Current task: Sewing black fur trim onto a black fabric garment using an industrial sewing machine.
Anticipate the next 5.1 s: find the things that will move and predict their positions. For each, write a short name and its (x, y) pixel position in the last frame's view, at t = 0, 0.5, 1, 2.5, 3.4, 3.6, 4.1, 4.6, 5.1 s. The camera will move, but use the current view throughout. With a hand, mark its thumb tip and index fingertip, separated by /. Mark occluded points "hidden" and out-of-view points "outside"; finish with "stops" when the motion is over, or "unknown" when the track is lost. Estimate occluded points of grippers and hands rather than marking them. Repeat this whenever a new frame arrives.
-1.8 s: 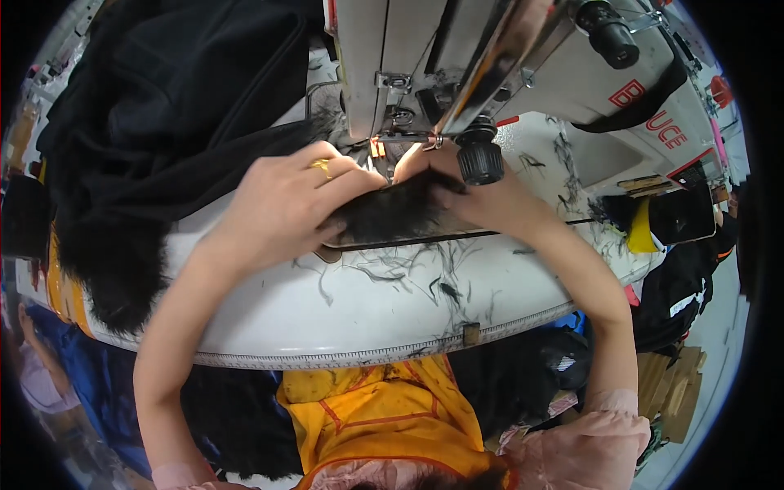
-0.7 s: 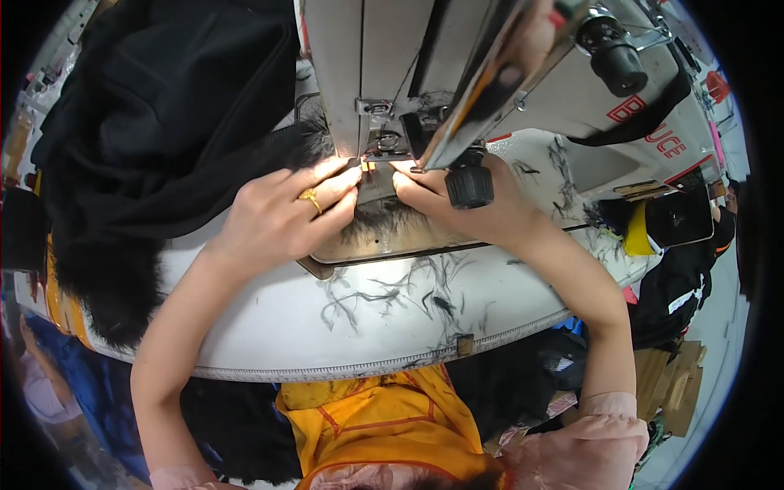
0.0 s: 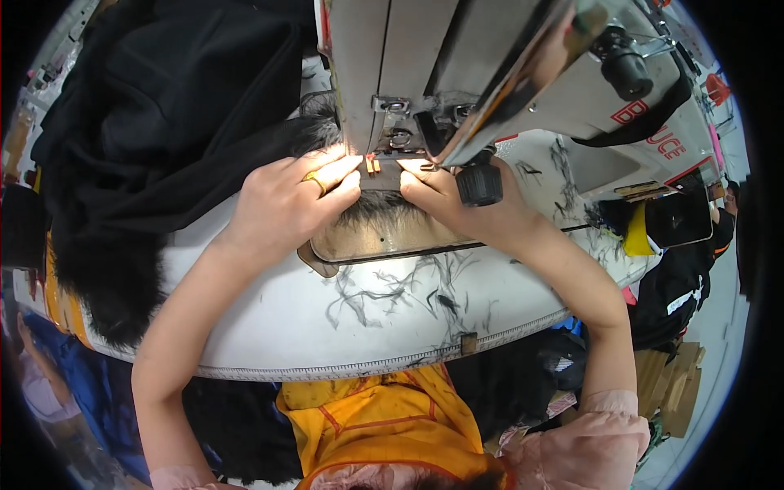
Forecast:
black garment with fur trim: (192, 132) (183, 129) (186, 124) (185, 125) (179, 132) (183, 117) (186, 113) (187, 120) (187, 123)
left hand: (332, 195)/(345, 184) (330, 188)/(348, 167) (321, 209)/(340, 185) (307, 185)/(345, 174) (322, 188)/(331, 180) (334, 197)/(337, 199) (321, 207)/(352, 195) (313, 216)/(361, 188) (313, 227)/(360, 190)
right hand: (428, 198)/(426, 194) (440, 187)/(430, 172) (429, 207)/(429, 179) (427, 196)/(438, 195) (416, 189)/(410, 173) (432, 201)/(428, 195) (419, 210)/(425, 199) (428, 198)/(405, 183) (431, 208)/(409, 197)

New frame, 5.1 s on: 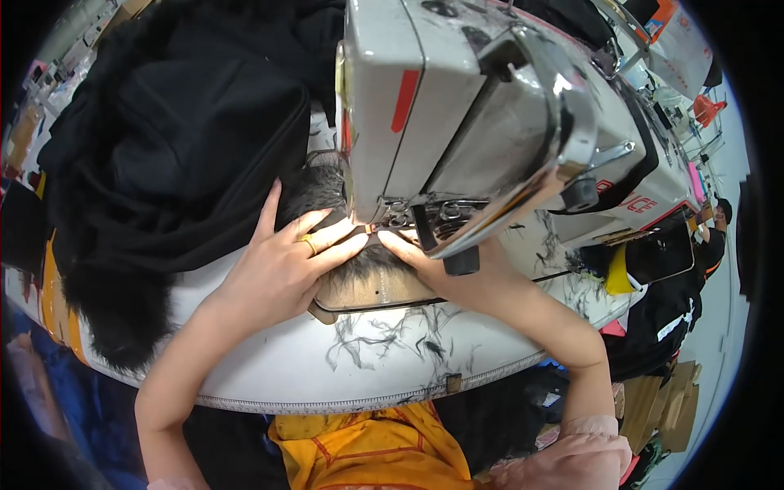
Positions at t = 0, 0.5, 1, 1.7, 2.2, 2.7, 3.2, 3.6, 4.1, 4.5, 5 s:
black garment with fur trim: (198, 167) (185, 164) (149, 231) (143, 293) (131, 321) (156, 273) (177, 171) (178, 169) (183, 183) (183, 184) (189, 195)
left hand: (313, 275)/(357, 243) (311, 207)/(341, 188) (252, 336)/(253, 290) (289, 411)/(271, 365) (275, 422)/(270, 376) (282, 374)/(280, 364) (328, 193)/(343, 182) (334, 202)/(360, 189) (350, 275)/(353, 271) (327, 264)/(350, 249) (333, 260)/(354, 237)
right hand: (421, 260)/(402, 250) (424, 207)/(425, 197) (362, 341)/(333, 285) (330, 394)/(294, 352) (317, 415)/(304, 359) (357, 357)/(324, 342) (443, 214)/(439, 202) (422, 215)/(405, 205) (420, 257)/(400, 251) (406, 254)/(419, 237) (408, 270)/(422, 238)

